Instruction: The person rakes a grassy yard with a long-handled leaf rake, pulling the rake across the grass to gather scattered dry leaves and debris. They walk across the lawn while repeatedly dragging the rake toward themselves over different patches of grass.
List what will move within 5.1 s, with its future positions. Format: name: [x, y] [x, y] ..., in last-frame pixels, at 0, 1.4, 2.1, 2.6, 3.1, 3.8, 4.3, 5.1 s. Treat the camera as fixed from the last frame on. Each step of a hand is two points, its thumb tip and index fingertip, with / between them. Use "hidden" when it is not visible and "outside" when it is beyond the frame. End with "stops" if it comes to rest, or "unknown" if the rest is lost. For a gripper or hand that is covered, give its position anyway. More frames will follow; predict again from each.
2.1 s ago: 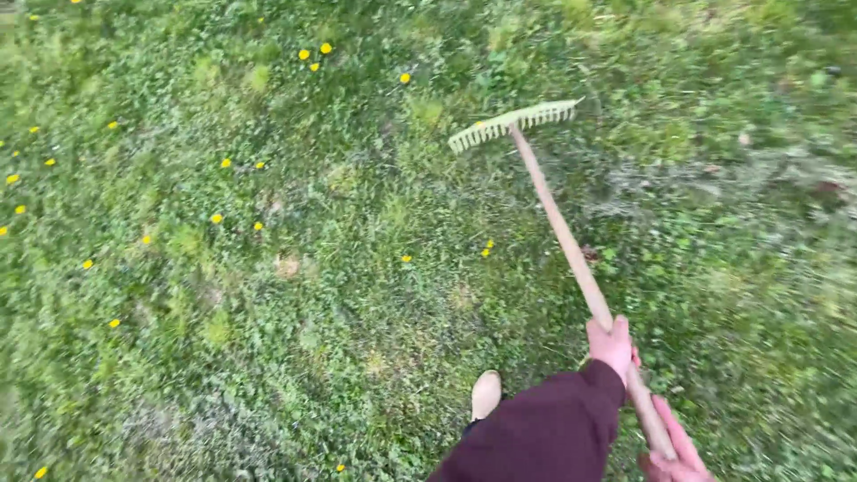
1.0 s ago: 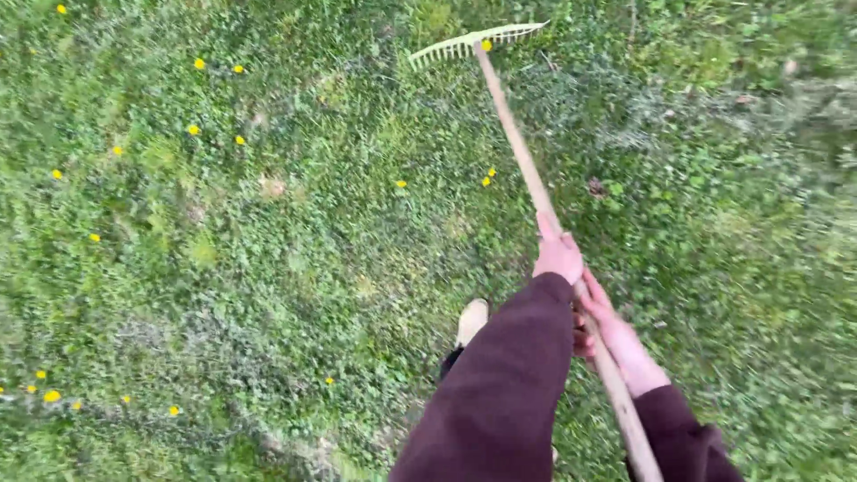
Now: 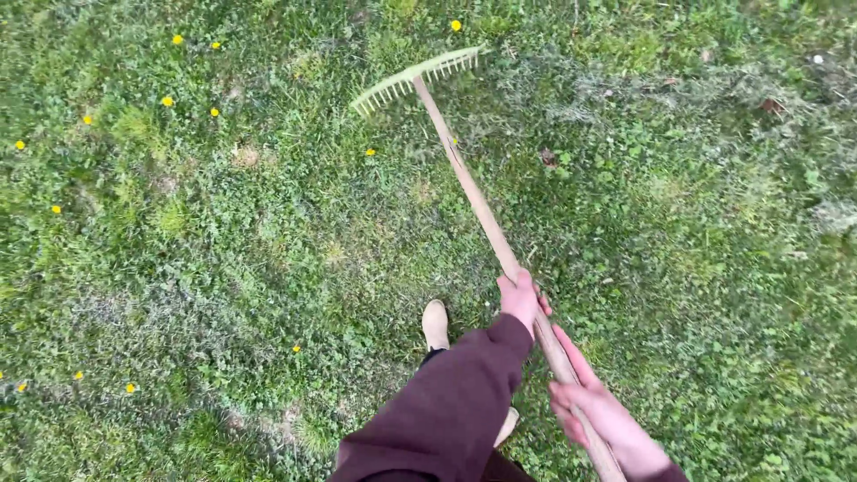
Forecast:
wooden-handled rake with light green head: [493, 232] [382, 123] [466, 248] [363, 192] [139, 61] [151, 68] [247, 149] [383, 299]
left hand: [522, 271]/[523, 279] [416, 150]/[395, 155] [513, 281]/[512, 289] [409, 218]/[411, 226] [181, 81]/[182, 74] [225, 157]/[241, 154] [343, 206]/[326, 206] [433, 306]/[441, 303]
right hand: [550, 387]/[552, 328] [437, 179]/[431, 166] [552, 344]/[539, 315] [482, 318]/[475, 279] [251, 164]/[248, 150] [204, 120]/[206, 101] [346, 240]/[341, 222] [436, 367]/[432, 357]

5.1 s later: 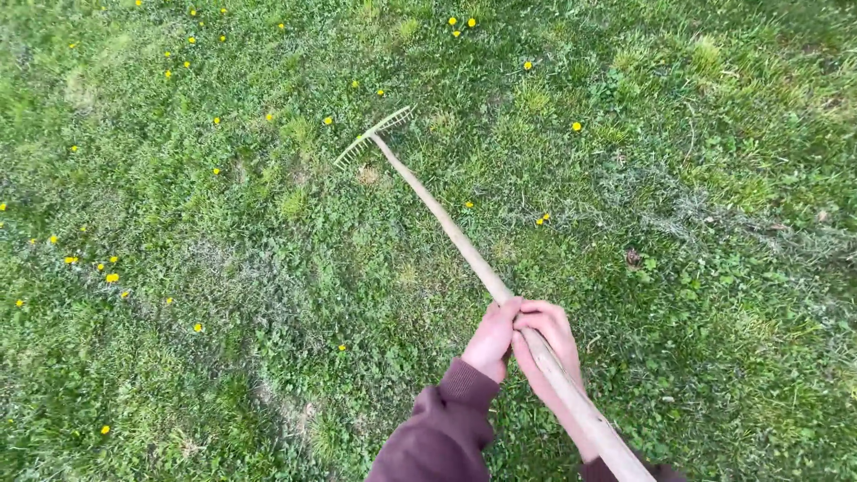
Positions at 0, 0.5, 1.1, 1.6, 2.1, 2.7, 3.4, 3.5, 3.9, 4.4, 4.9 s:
wooden-handled rake with light green head: [485, 273] [393, 207] [376, 221] [406, 360] outside outside [549, 278] [548, 282] [534, 384] outside outside
left hand: [519, 298]/[525, 302] [410, 225]/[403, 225] [397, 251]/[392, 215] [447, 347]/[434, 344] outside outside [552, 287]/[556, 283] [560, 288]/[554, 289] [555, 386]/[546, 374] outside outside
right hand: [516, 335]/[515, 326] [388, 225]/[391, 249] [368, 236]/[370, 259] [383, 446]/[387, 467] outside outside [536, 283]/[534, 300] [539, 288]/[533, 307] [524, 445]/[515, 463] outside outside

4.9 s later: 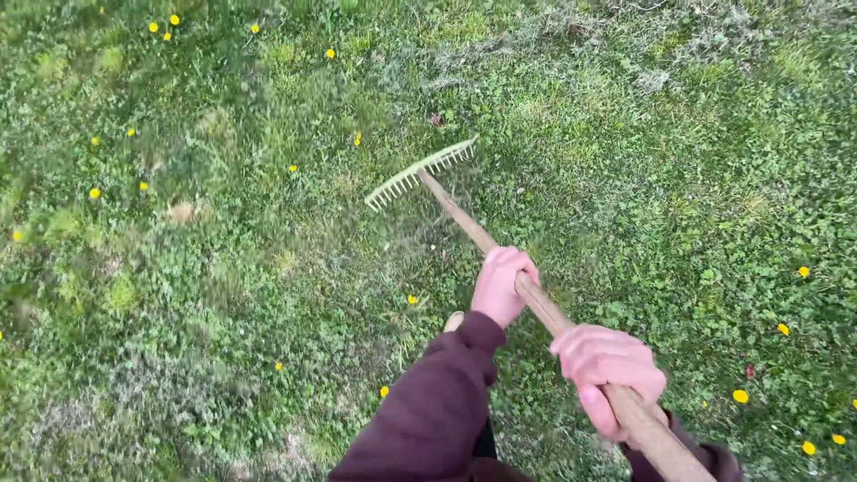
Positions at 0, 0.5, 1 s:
wooden-handled rake with light green head: [520, 280] [439, 25] [437, 30]
left hand: [534, 274]/[533, 285] [447, 42]/[444, 40] [451, 51]/[449, 51]
right hand: [578, 388]/[575, 397] [444, 21]/[447, 48] [427, 5]/[431, 32]

